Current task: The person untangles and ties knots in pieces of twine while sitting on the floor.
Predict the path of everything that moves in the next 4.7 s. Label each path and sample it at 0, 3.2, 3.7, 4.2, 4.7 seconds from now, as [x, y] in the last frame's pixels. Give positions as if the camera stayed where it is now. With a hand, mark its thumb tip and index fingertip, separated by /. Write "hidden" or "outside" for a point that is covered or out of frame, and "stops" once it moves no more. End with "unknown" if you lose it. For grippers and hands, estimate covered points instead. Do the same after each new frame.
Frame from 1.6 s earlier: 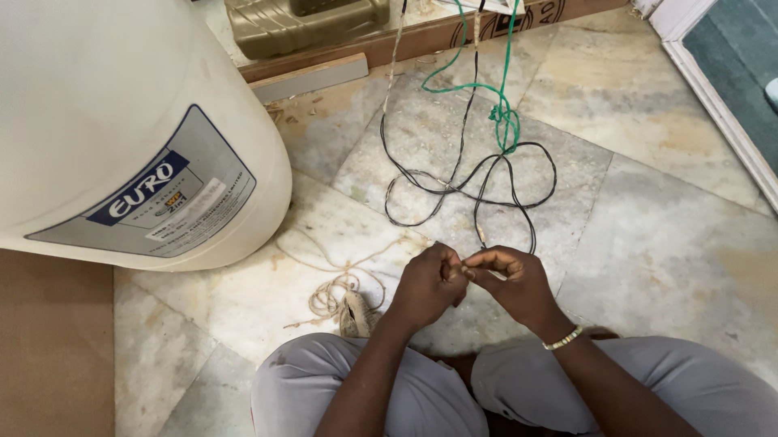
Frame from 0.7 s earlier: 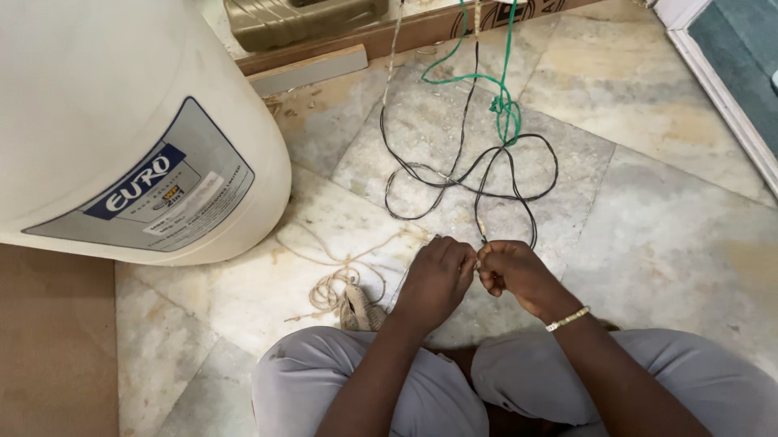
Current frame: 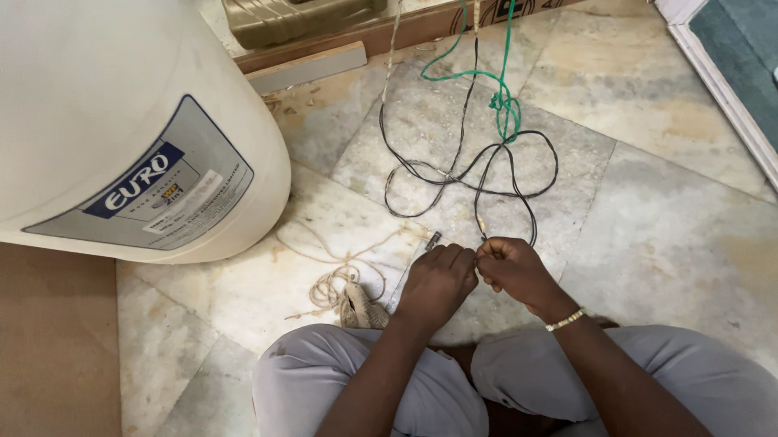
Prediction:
left hand: [469, 270]/[467, 266] [458, 270]/[444, 266] unknown
right hand: [483, 263]/[481, 269] [423, 258]/[422, 255] unknown

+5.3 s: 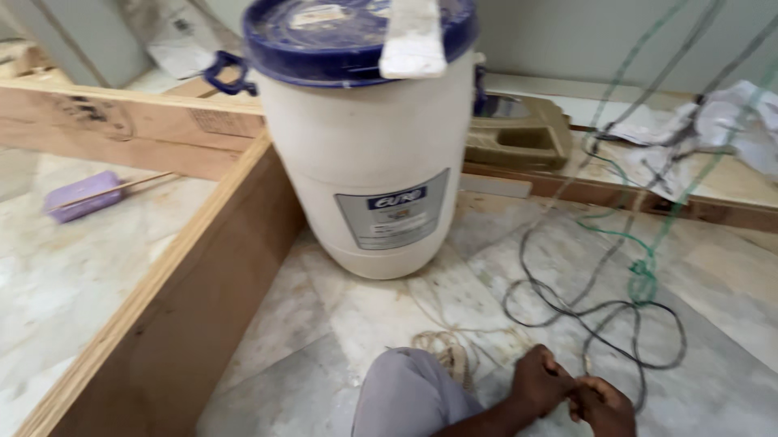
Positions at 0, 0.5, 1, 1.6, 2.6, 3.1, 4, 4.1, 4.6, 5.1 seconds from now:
thin beige twine: [574, 386] [587, 389] [575, 397] [578, 396] [574, 396] [581, 372] [591, 383] [592, 378] [589, 368] [597, 367]
left hand: [581, 380]/[559, 370] [574, 397]/[576, 387] [581, 391]/[564, 378] [579, 398]/[573, 382] [577, 406]/[572, 390] [587, 384]/[578, 367] [589, 378]/[582, 366] [584, 379]/[580, 369] [597, 370]/[584, 360] [592, 369]/[587, 361]
right hand: [577, 379]/[569, 383] [580, 396]/[577, 403] [578, 401]/[570, 400] [583, 397]/[576, 403] [703, 379]/[680, 350] [646, 367]/[635, 350] [599, 383]/[590, 382] [599, 380]/[590, 380] [594, 374]/[585, 376] [605, 369]/[596, 373]

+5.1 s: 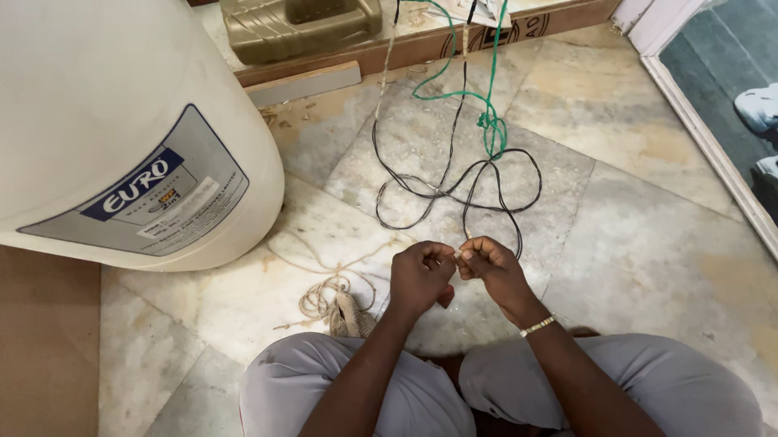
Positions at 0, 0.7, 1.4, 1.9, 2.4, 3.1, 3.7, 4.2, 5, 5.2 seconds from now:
right hand: [465, 251]/[459, 257] [460, 260]/[456, 263] [462, 257]/[456, 253] [457, 265]/[454, 256] stops

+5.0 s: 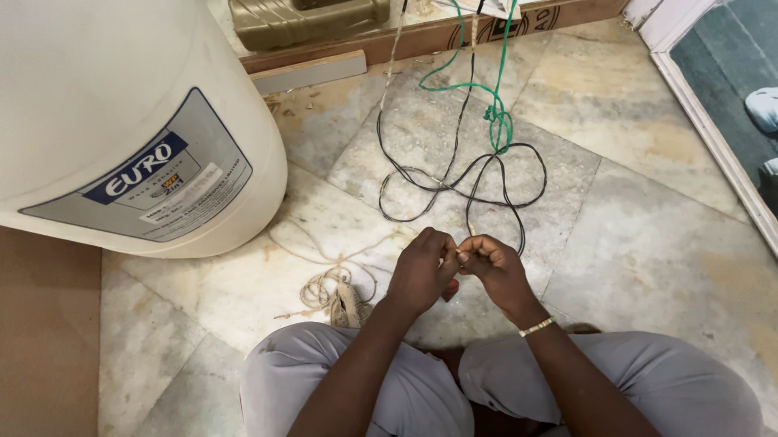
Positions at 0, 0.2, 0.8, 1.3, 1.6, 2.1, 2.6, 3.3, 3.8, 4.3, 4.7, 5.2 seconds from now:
left hand: [456, 254]/[451, 247] [458, 261]/[448, 260] [454, 265]/[450, 257] [454, 264]/[451, 265] [452, 260]/[448, 259] [454, 260]/[453, 267] [451, 255]/[446, 259] [455, 257]/[452, 270] [457, 262]/[456, 268] [456, 259]/[454, 261] [460, 255]/[459, 256] [458, 251]/[447, 237]

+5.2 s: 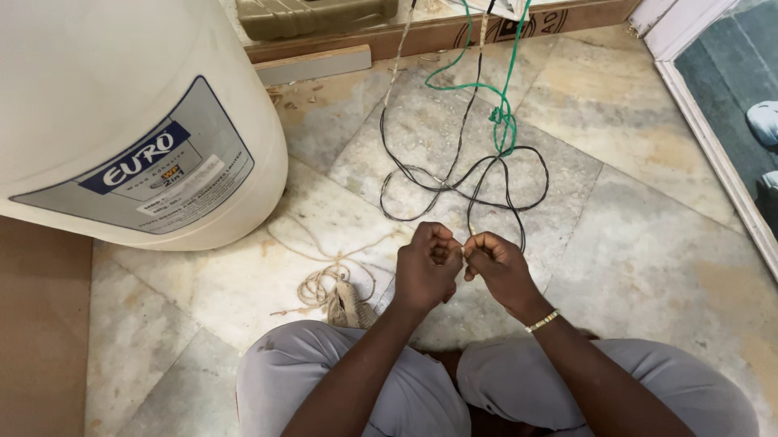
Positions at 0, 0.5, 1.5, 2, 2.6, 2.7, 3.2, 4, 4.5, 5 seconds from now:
left hand: [459, 252]/[448, 237] [460, 251]/[449, 239] [461, 252]/[457, 243] [452, 249]/[450, 247] [443, 235]/[444, 231] [442, 236]/[441, 230] [454, 252]/[451, 245] [453, 255]/[450, 254] [448, 253]/[449, 263] [447, 265]/[441, 263]
right hand: [469, 251]/[465, 256] [467, 256]/[469, 255] [465, 251]/[462, 252] [463, 253]/[460, 252] [460, 256]/[455, 255] [460, 255]/[456, 255] [464, 251]/[465, 249] [464, 258]/[465, 255] [460, 263]/[462, 255] [455, 265]/[458, 256]

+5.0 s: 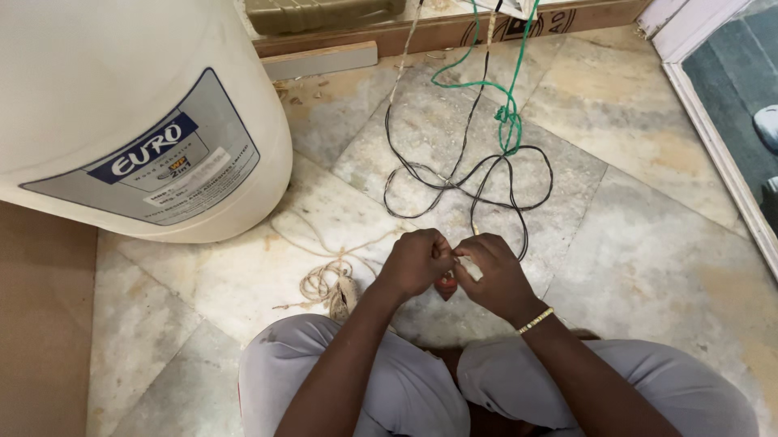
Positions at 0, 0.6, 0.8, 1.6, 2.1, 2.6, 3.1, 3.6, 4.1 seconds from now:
left hand: [449, 261]/[443, 260] [448, 265]/[445, 259] [451, 258]/[447, 249] [458, 267]/[448, 262] [458, 249]/[456, 255] [457, 248]/[457, 250] [458, 257]/[455, 259] stops

